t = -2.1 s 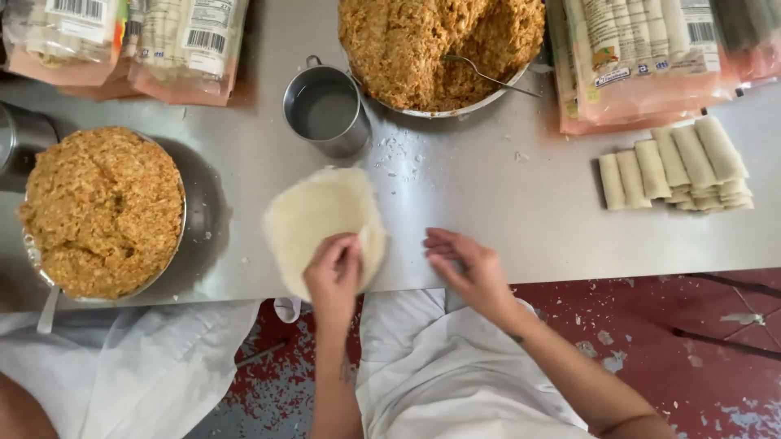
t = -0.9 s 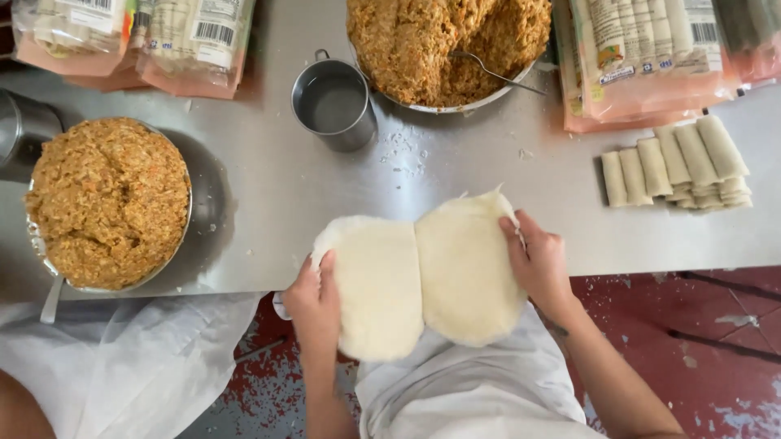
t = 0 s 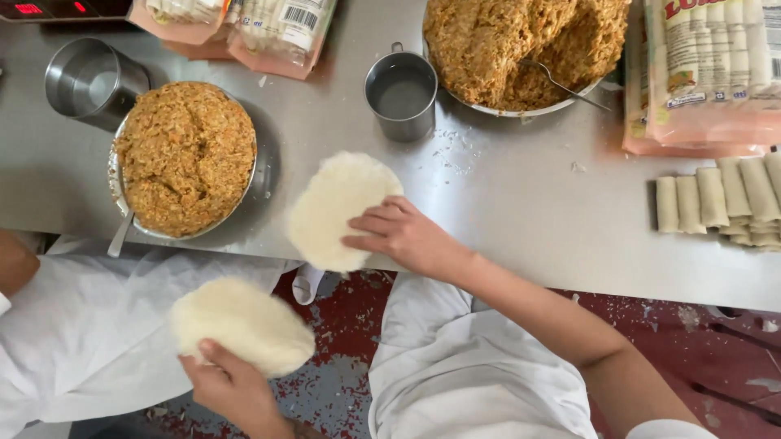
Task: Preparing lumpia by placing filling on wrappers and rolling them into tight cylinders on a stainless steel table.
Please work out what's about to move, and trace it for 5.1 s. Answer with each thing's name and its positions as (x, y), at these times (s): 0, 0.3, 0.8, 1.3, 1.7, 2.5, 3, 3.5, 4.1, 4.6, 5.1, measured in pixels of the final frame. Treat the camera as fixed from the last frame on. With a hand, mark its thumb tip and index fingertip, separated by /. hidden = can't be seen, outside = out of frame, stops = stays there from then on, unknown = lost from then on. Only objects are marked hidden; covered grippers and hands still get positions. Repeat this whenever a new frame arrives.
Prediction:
thin stack of lumpia wrappers: (242, 327) (369, 284) (457, 231) (468, 242) (485, 260) (452, 260) (446, 252) (297, 272) hidden hidden hidden
single lumpia wrapper: hidden hidden hidden hidden hidden (522, 261) (511, 261) (477, 258) (488, 302) (498, 232) (483, 244)
left hand: (201, 344)/(200, 339) (350, 316)/(310, 283) (490, 271)/(485, 263) (505, 269)/(495, 261) (463, 232)/(454, 235) (448, 242)/(445, 227) (453, 230)/(447, 233) (309, 253)/(298, 259) (451, 284)/(447, 260) (502, 254)/(465, 202) (532, 311)/(534, 264)
right hand: (369, 241)/(346, 242) (447, 268)/(416, 249) (493, 267)/(503, 224) (503, 269)/(503, 240) (533, 257)/(538, 246) (541, 241)/(558, 241) (539, 246)/(545, 251) (483, 254)/(487, 263) (530, 278)/(527, 272) (540, 213)/(533, 188) (371, 131)/(389, 118)

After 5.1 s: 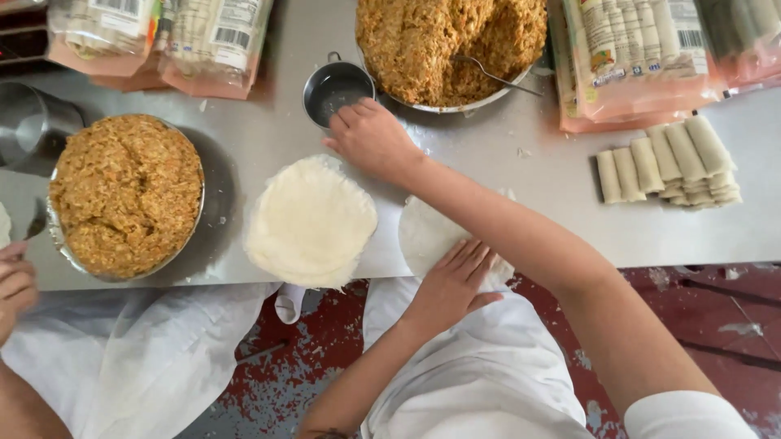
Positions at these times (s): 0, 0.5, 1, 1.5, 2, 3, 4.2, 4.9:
single lumpia wrapper: (449, 238) (461, 233) stops
metal fork: (497, 78) (497, 78) (497, 78) (484, 71) (480, 102) (543, 111) (494, 158) (495, 233)
portion of orange filling: hidden hidden hidden hidden (446, 99) (463, 249) stops
left hand: (504, 297)/(500, 251) (466, 271)/(421, 226) (463, 268)/(422, 226) (474, 244)/(461, 219) (474, 244)/(461, 221) (457, 274)/(444, 232) (456, 275)/(441, 232) (450, 274)/(442, 229)
right hand: (323, 141)/(340, 125) (475, 189)/(459, 157) (459, 170)/(446, 149) (478, 71)/(501, 92) (490, 100)/(473, 93) (550, 101)/(537, 105) (500, 165)/(511, 157) (500, 239)/(498, 234)

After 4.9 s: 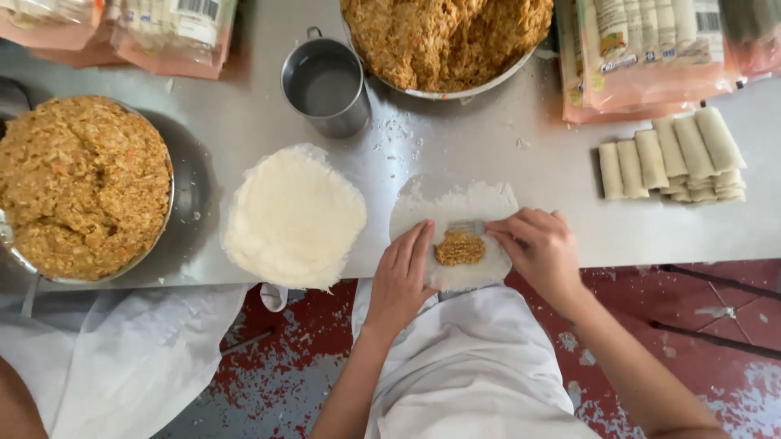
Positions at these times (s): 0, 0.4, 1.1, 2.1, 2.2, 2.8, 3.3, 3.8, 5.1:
single lumpia wrapper: (454, 233) (460, 218) (452, 218) (468, 214) (469, 212) (449, 209) (449, 198) (453, 190) (461, 222)
metal fork: (488, 228) (499, 60) stops
portion of orange filling: (459, 249) (459, 240) (453, 228) (473, 225) (476, 223) hidden hidden hidden hidden
left hand: (440, 271)/(433, 225) (450, 236)/(436, 227) (425, 231)/(428, 226) (456, 242)/(448, 231) (457, 246)/(452, 232) (451, 238)/(445, 213) (449, 220)/(447, 203) (439, 191)/(445, 178) (445, 231)/(448, 212)
right hand: (493, 234)/(492, 230) (495, 118)/(500, 62) (497, 219)/(481, 218) (496, 225)/(522, 217) (501, 223)/(514, 227) (454, 234)/(451, 218) (461, 215)/(457, 201) (462, 183)/(452, 169) (463, 239)/(469, 208)

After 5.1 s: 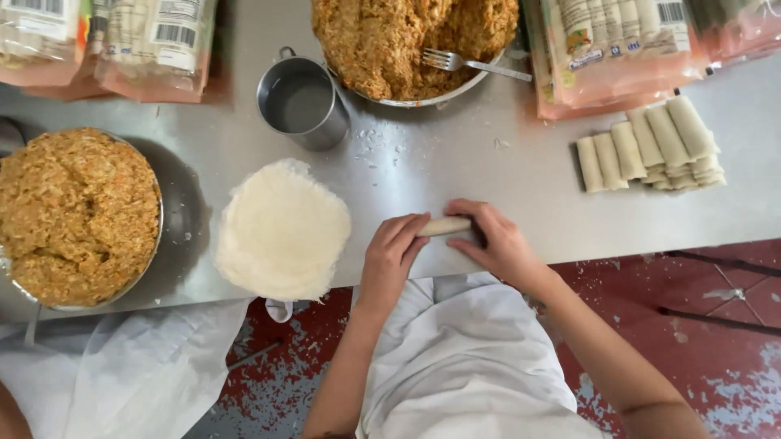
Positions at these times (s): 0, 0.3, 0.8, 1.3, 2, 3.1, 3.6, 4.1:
single lumpia wrapper: (444, 226) (461, 261) (684, 133) hidden hidden hidden hidden hidden
single lumpia wrapper: hidden hidden hidden hidden (394, 218) (445, 264) stops
left hand: (429, 235)/(430, 216) (446, 259)/(448, 250) (316, 248)/(306, 231) (319, 242)/(319, 244) (462, 246)/(444, 245) (425, 225)/(423, 222) (386, 233)/(392, 230) (436, 239)/(432, 230)
right hand: (448, 242)/(451, 211) (470, 270)/(452, 238) (643, 148)/(693, 117) (417, 233)/(406, 222) (462, 247)/(458, 226) (469, 235)/(476, 232) (473, 221)/(477, 211) (462, 232)/(459, 230)

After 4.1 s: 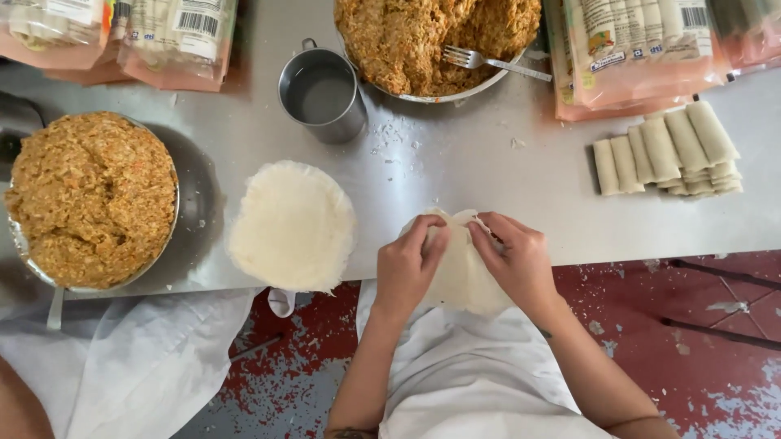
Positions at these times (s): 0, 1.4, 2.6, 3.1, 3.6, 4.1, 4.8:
single lumpia wrapper: (461, 261) (455, 259) (405, 319) (465, 211) (453, 217) (448, 224) (442, 226)
left hand: (451, 233)/(446, 225) (433, 219)/(429, 223) (395, 343)/(405, 322) (426, 199)/(431, 162) (488, 272)/(471, 244) (465, 232)/(428, 184) (477, 280)/(450, 221)
right hand: (476, 228)/(472, 227) (462, 222)/(461, 218) (401, 328)/(393, 322) (499, 178)/(506, 156) (495, 196)/(477, 185) (480, 210)/(464, 175) (301, 134)/(314, 111)

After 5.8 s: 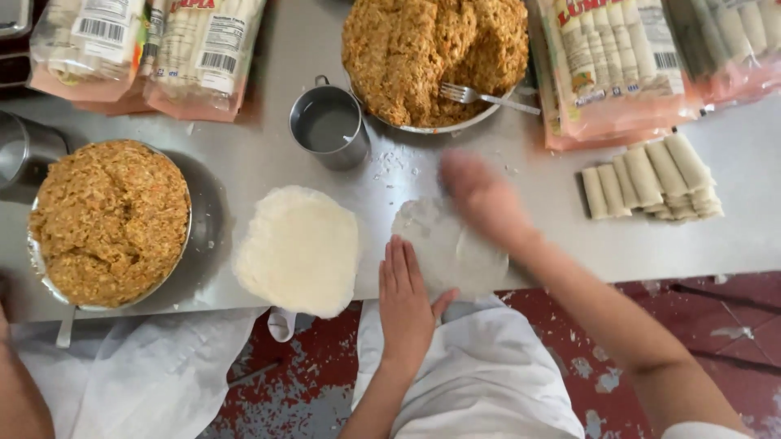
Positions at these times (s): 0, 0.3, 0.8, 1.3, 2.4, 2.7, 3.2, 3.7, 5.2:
metal fork: (488, 99) (489, 104) (456, 105) (491, 185) (485, 263) (495, 170) (484, 108) stops
portion of orange filling: hidden hidden hidden (453, 183) (456, 272) (457, 275) (455, 270) (454, 254) hidden
left hand: (460, 289)/(407, 244) (452, 259)/(430, 227) (452, 261)/(429, 228) (448, 280)/(426, 234) (459, 299)/(419, 243) (457, 298)/(456, 292) (461, 284)/(450, 251) (426, 254)/(433, 248) (443, 253)/(448, 245)
right hand: (456, 189)/(447, 158) (494, 112)/(497, 115) (452, 112)/(454, 101) (490, 188)/(496, 190) (486, 269)/(484, 269) (497, 179)/(501, 190) (459, 277)/(450, 242) (486, 240)/(485, 239) (467, 247)/(460, 243)

